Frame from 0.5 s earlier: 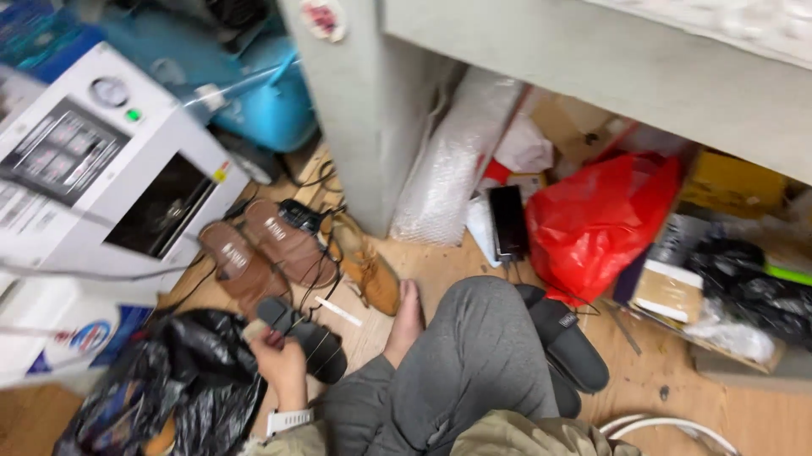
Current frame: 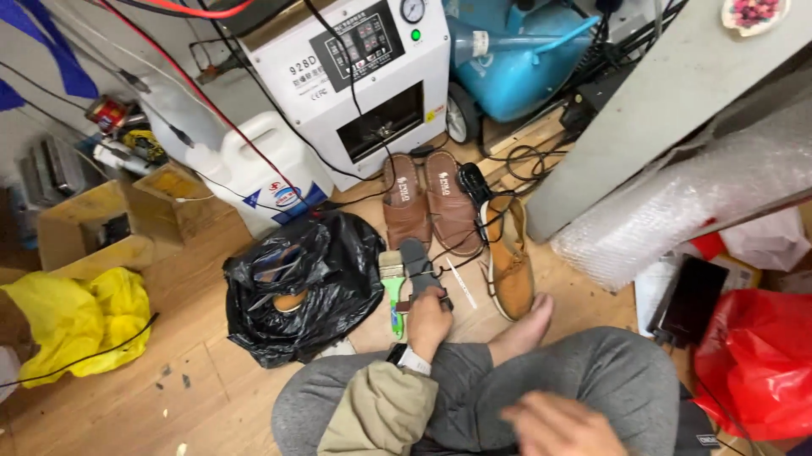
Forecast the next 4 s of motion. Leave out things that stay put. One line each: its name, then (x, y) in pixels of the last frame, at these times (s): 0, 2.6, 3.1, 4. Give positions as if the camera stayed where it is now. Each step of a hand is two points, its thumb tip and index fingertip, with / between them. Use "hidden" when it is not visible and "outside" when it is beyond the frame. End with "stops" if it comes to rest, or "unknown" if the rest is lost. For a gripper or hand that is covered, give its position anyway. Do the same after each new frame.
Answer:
left hand: (442, 307)/(442, 295) (469, 338)/(460, 344) (459, 346)/(447, 340) (453, 356)/(452, 341)
right hand: (520, 440)/(504, 416) outside outside/(691, 427) (488, 317)/(489, 318)

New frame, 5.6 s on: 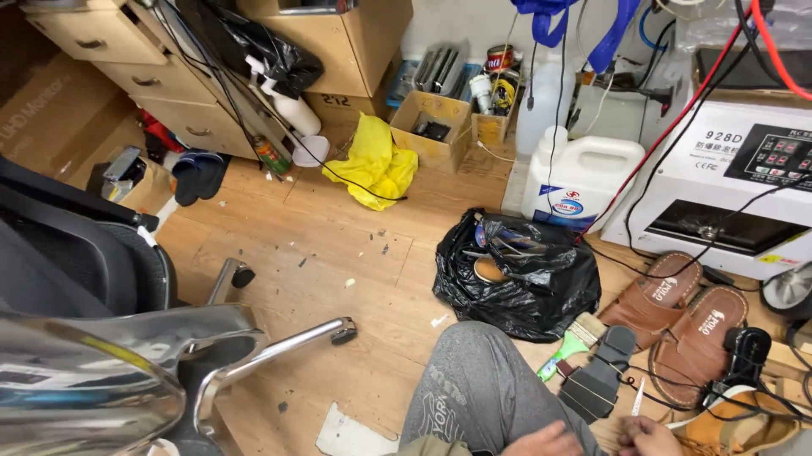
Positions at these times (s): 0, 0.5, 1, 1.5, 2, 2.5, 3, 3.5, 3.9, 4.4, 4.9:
black-soled sandal with rubber bands: (599, 376) (599, 376) (599, 376) (599, 376) (597, 374) (617, 371) (637, 379) (633, 386) (630, 386) (613, 360) (603, 346)
black shoelace: (660, 393) (660, 393) (660, 393) (660, 393) (646, 377) (675, 361) (675, 380) (680, 386) (676, 394) (738, 409) outside
thin white strip: (638, 398) (637, 394) (636, 390) (634, 387) hidden hidden hidden hidden hidden (668, 396) (668, 396)

